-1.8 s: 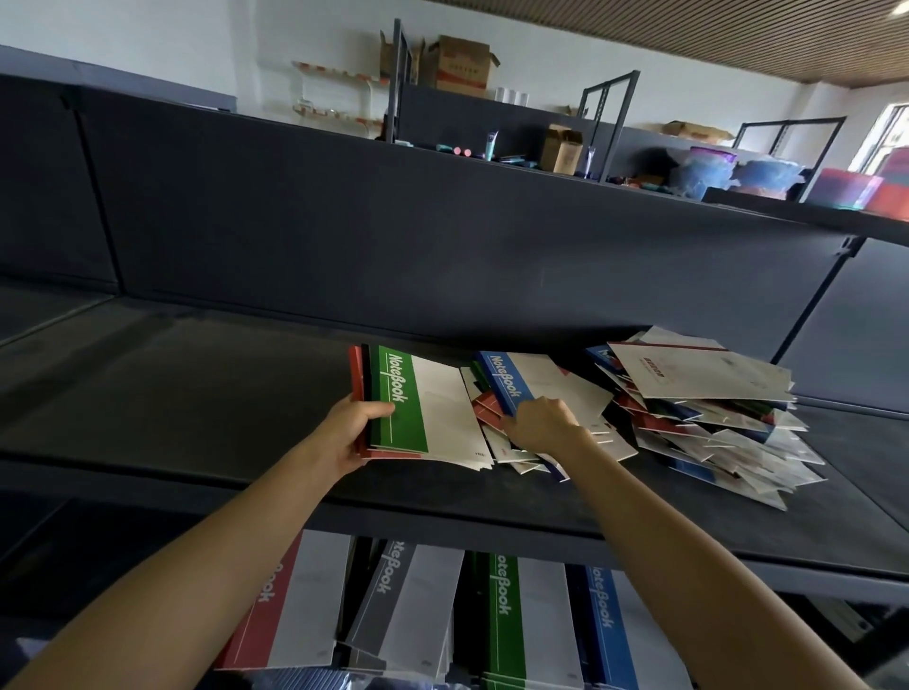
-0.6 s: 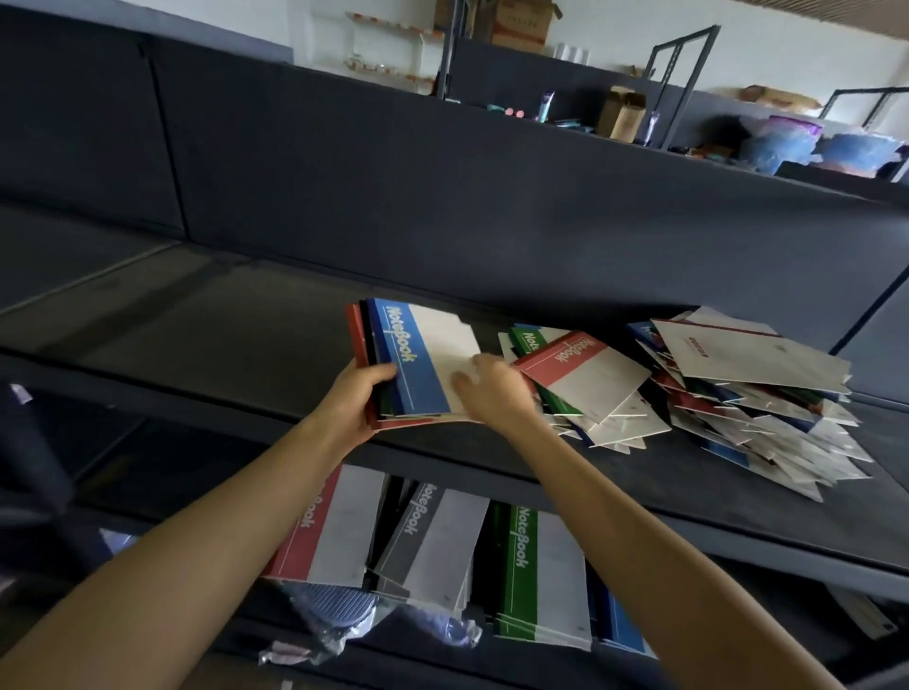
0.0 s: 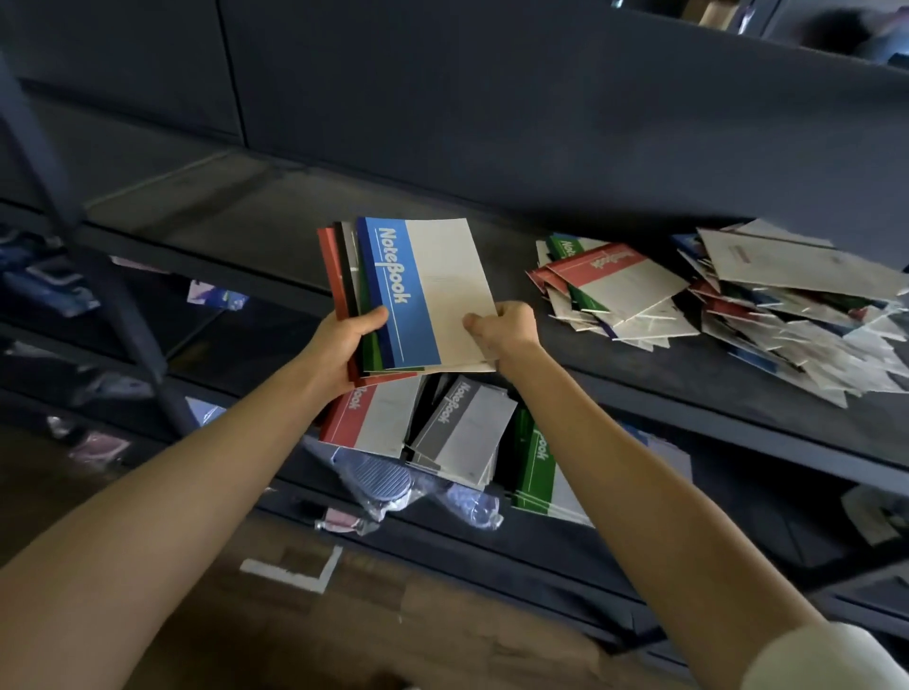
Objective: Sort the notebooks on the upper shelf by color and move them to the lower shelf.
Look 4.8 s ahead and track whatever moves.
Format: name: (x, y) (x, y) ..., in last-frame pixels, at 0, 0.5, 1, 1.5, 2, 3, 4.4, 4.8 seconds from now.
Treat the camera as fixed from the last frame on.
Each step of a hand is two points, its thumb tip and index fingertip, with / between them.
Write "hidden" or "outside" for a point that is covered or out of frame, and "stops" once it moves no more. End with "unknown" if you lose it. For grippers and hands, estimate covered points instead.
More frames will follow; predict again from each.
blue-striped notebook: (423, 292) (399, 490) (513, 627) (654, 566) (674, 506) (656, 489) stops
green-striped notebook: (372, 349) (326, 534) (434, 613) (575, 553) (577, 511) (538, 507) (563, 461) (563, 461)
gray-striped notebook: (348, 263) (313, 454) (435, 553) (543, 508) (536, 471) (492, 467) (480, 458) (483, 436)
red-striped notebook: (331, 270) (268, 487) (410, 596) (547, 523) (552, 481) (493, 475) (431, 443) (427, 444)
left hand: (391, 309)/(392, 299) (331, 553)/(343, 534) (448, 669)/(452, 639) (574, 580)/(569, 564) (577, 527)/(564, 515) (524, 528)/(515, 512) (457, 480)/(452, 464) (426, 456)/(417, 443)
right hand: (465, 320)/(474, 320) (434, 549)/(443, 536) outside (704, 640)/(699, 633) (716, 565)/(706, 555) (564, 551)/(576, 548) (520, 469)/(526, 494) (506, 459)/(511, 465)

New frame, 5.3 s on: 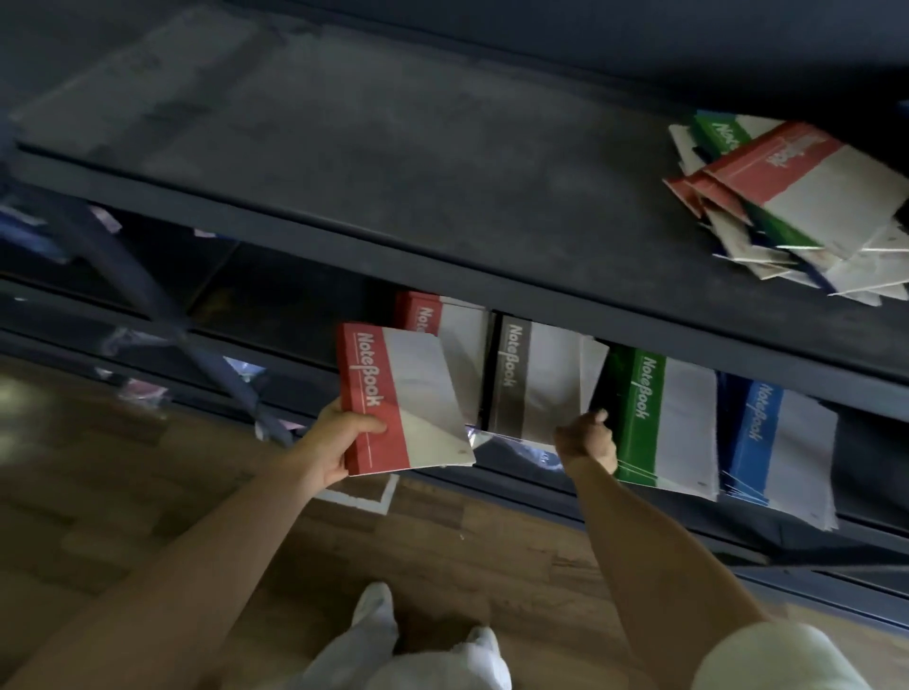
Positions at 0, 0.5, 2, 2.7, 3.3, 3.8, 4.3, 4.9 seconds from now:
red-striped notebook: (402, 398) (412, 378) (407, 366) (435, 354) (450, 371) stops
left hand: (391, 426)/(383, 398) (398, 415)/(394, 390) (392, 393)/(382, 373) (406, 387)/(389, 349) (428, 478)/(407, 424) (640, 600)/(592, 497) (822, 454)/(759, 332) (715, 187)/(678, 135)
right hand: (573, 429)/(593, 423) (435, 404)/(464, 401) (493, 427)/(511, 418) (493, 433)/(510, 418) (478, 479)/(508, 446) (699, 607)/(738, 539) (907, 444)/outside (779, 200)/(802, 174)

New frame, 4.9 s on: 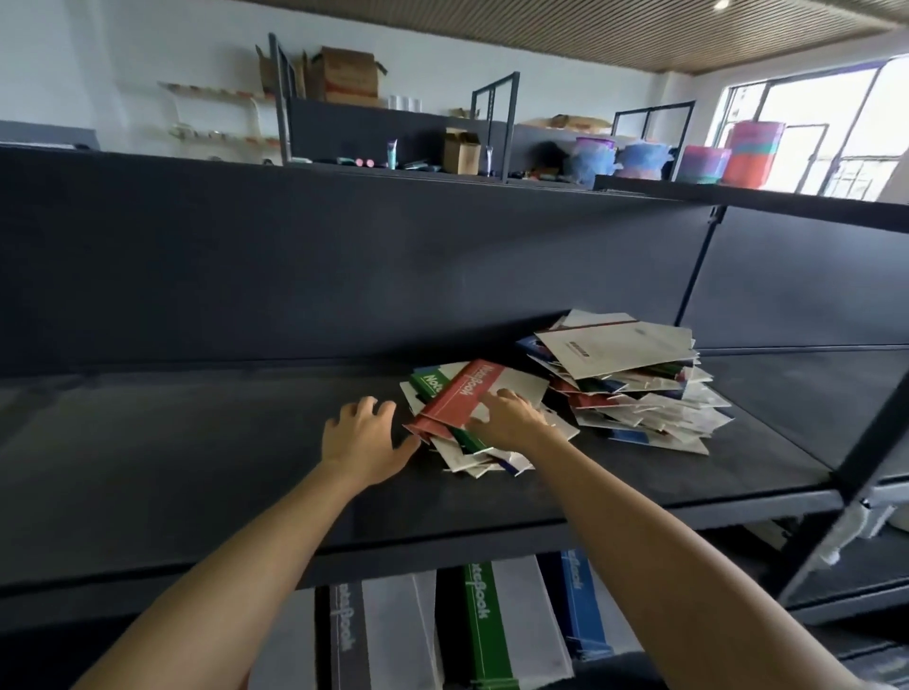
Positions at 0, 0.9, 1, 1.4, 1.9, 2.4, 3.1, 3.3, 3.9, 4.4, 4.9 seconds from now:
red-striped notebook: (480, 397) (395, 402) (376, 404) (354, 410) (342, 440) (329, 474) hidden hidden hidden hidden hidden
green-striped notebook: (433, 381) (483, 397) (478, 395) (477, 395) (384, 390) (370, 421) (349, 478) (319, 481) (303, 488) (340, 501) (321, 501)
blue-striped notebook: hidden hidden hidden hidden (487, 398) (484, 392) (388, 418) (358, 421) (342, 435) (374, 494) (354, 493)
red-striped notebook: hidden hidden hidden hidden hidden (437, 421) (437, 421) (481, 399) (489, 389) (383, 425) (363, 422)
blue-striped notebook: hidden hidden hidden hidden hidden hidden hidden hidden (452, 416) (496, 398) (499, 397)
left hand: (421, 429)/(392, 400) (389, 415)/(384, 407) (371, 414)/(365, 406) (348, 419)/(335, 407) (383, 398)/(399, 403) (358, 426)/(355, 426) (360, 416)/(351, 419) (330, 416)/(321, 422) (317, 428)/(313, 435) (352, 428)/(346, 426) (327, 425)/(325, 431)
right hand: (466, 421)/(478, 399) (452, 424)/(466, 414) (446, 430)/(463, 417) (449, 416)/(441, 383) (390, 425)/(390, 416) (455, 419)/(459, 406) (422, 397)/(425, 396) (438, 436)/(442, 428) (462, 400)/(450, 375) (437, 403)/(454, 391) (470, 414)/(470, 401)

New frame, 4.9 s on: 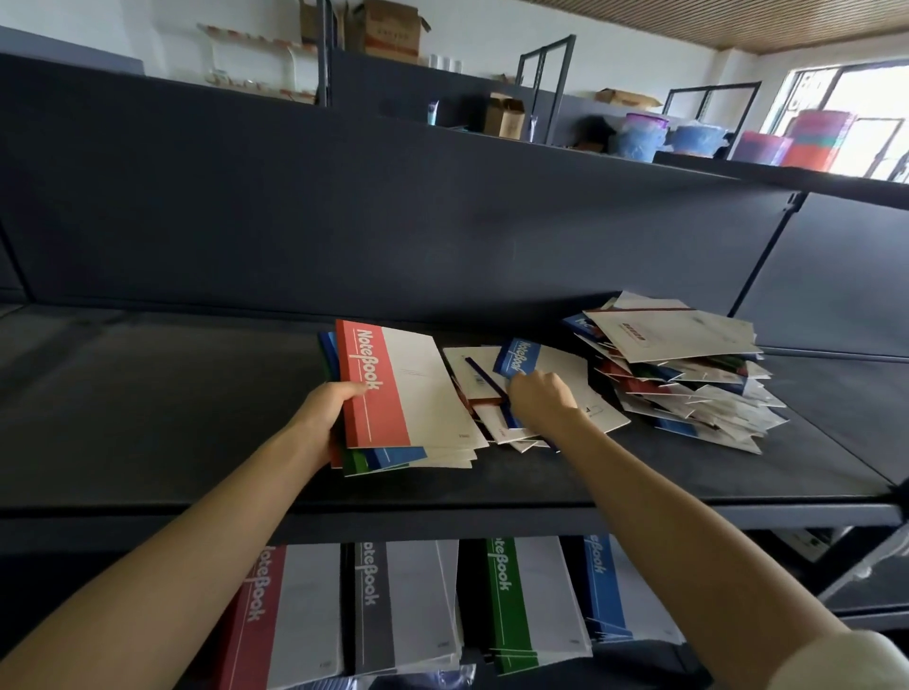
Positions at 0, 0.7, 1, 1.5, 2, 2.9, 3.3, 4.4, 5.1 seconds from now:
green-striped notebook: (357, 461) (380, 456) (370, 457) (340, 472) (338, 408) outside outside (508, 624) (542, 639)
red-striped notebook: (406, 386) (372, 428) (362, 430) (344, 438) (402, 545) outside outside (510, 571) (535, 573)
blue-striped notebook: (547, 374) (408, 387) (401, 388) (395, 387) (364, 437) outside outside (560, 641) (576, 643)
blue-striped notebook: (490, 391) (542, 379) (540, 366) (501, 415) (440, 460) outside outside (637, 577) (653, 574)
left hand: (373, 385)/(368, 391) (395, 387)/(386, 387) (390, 387)/(379, 386) (375, 372)/(381, 391) (377, 452)/(385, 440) outside outside (573, 687)/(549, 665) outside/(587, 668)
right hand: (515, 389)/(515, 375) (527, 411)/(539, 405) (548, 377)/(551, 369) (492, 339)/(475, 344) (386, 375)/(373, 345) outside outside (680, 639)/(675, 631) (629, 663)/(635, 671)

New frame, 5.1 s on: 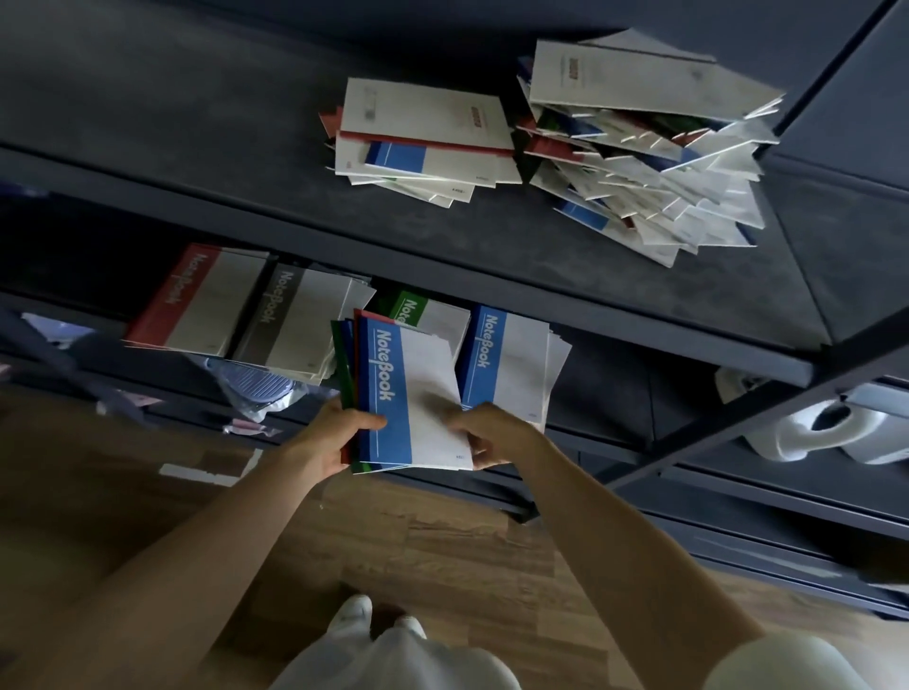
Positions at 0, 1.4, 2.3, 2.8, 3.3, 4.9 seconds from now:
green-striped notebook: (342, 363) (319, 359) (325, 363) (303, 362) (34, 368) outside
blue-striped notebook: hidden (335, 341) (343, 347) (330, 359) (45, 363) outside
red-striped notebook: (362, 316) (397, 373) (403, 376) (400, 366) (208, 352) (196, 300)
blue-striped notebook: (412, 394) (513, 375) (509, 362) (519, 362) stops
left hand: (389, 423)/(382, 400) (369, 390)/(357, 380) (375, 396)/(364, 386) (353, 385)/(351, 381) (90, 384)/(92, 383) outside
right hand: (441, 417)/(454, 429) (532, 409)/(548, 391) (491, 388)/(498, 391) (423, 390)/(437, 382) (206, 373)/(241, 359) (164, 341)/(187, 345)

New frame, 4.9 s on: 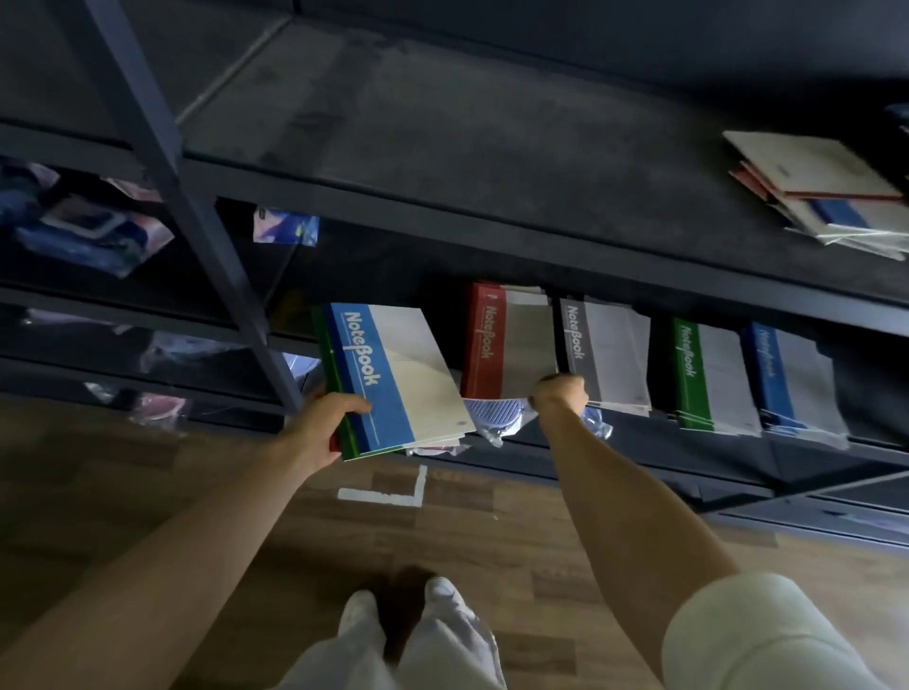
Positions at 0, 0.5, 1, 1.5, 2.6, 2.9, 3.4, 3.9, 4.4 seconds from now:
red-striped notebook: hidden hidden hidden hidden hidden hidden (722, 417) (692, 430) (682, 429)
green-striped notebook: (330, 363) (378, 356) (532, 348) (734, 414) (750, 412) (750, 421) (730, 401) (722, 374) (716, 374)
blue-striped notebook: (395, 376) (436, 373) (587, 377) (764, 410) (786, 382) (790, 380) stops
left hand: (372, 407)/(361, 386) (415, 402)/(409, 375) (566, 390)/(555, 373) (765, 434)/(742, 416) (773, 435)/(741, 411) (772, 443)/(734, 416) (747, 432)/(718, 411) (695, 456)/(674, 434) (682, 460)/(663, 434)
right hand: (553, 392)/(556, 391) (488, 392)/(489, 413) (619, 425)/(626, 422) (822, 462)/(814, 456) (820, 424)/(829, 410) (822, 418)/(837, 406) (776, 440)/(770, 434) (758, 420)/(758, 408) (720, 424)/(724, 432)

